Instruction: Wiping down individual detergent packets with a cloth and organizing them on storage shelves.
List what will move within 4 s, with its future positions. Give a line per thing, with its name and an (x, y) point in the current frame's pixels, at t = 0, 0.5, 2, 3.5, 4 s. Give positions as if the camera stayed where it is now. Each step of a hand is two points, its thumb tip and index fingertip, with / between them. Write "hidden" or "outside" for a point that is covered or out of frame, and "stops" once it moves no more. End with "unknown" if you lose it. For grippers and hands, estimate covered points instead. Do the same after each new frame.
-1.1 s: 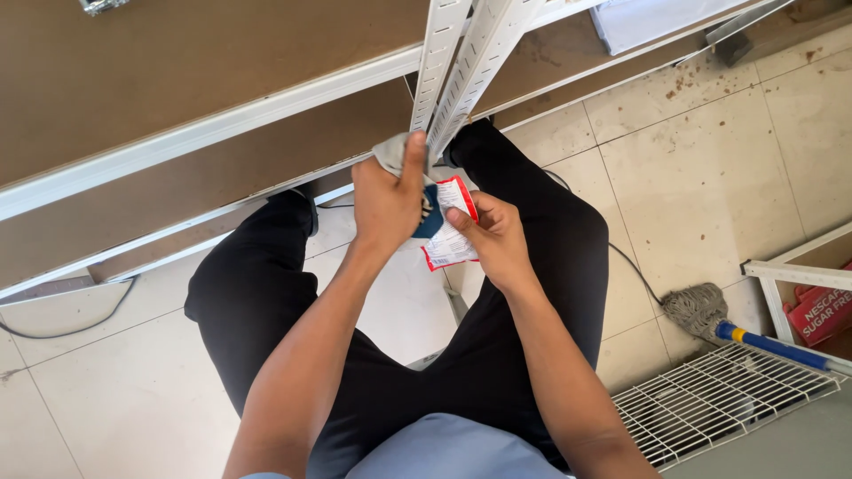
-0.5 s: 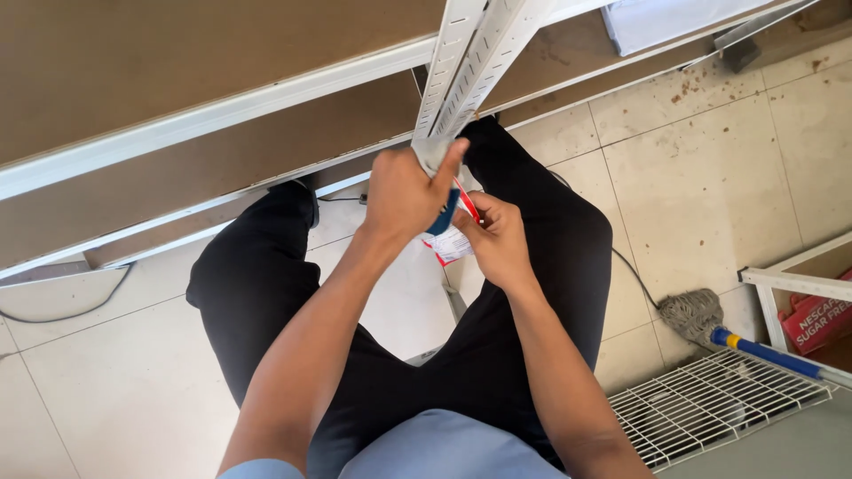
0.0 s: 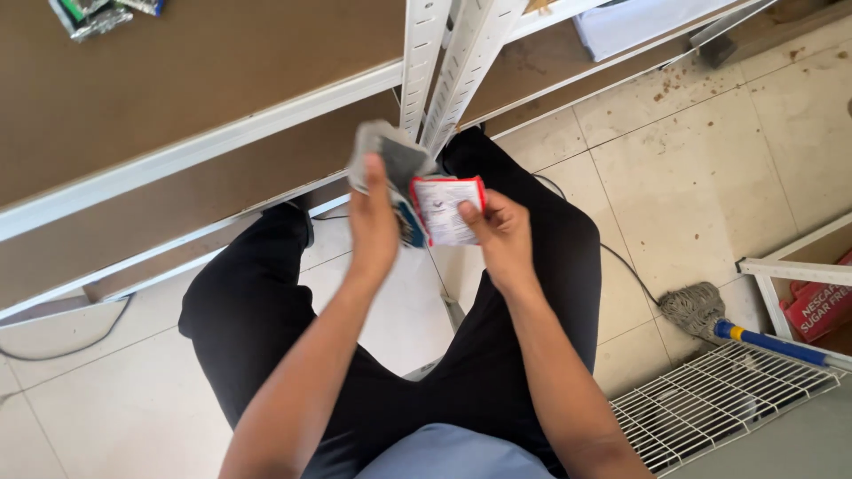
red Surf detergent packet: (446, 210) (445, 231) (527, 203) (439, 184) (465, 205)
grey and blue striped cloth: (394, 176) (417, 186) (508, 270) (364, 220) (346, 201)
left hand: (373, 156)/(396, 151) (400, 141)/(410, 151) (527, 325)/(546, 272) (392, 190)/(382, 185) (375, 177)/(362, 174)
right hand: (464, 204)/(457, 199) (452, 209)/(449, 211) (527, 173)/(499, 139) (451, 211)/(451, 206) (459, 242)/(466, 178)

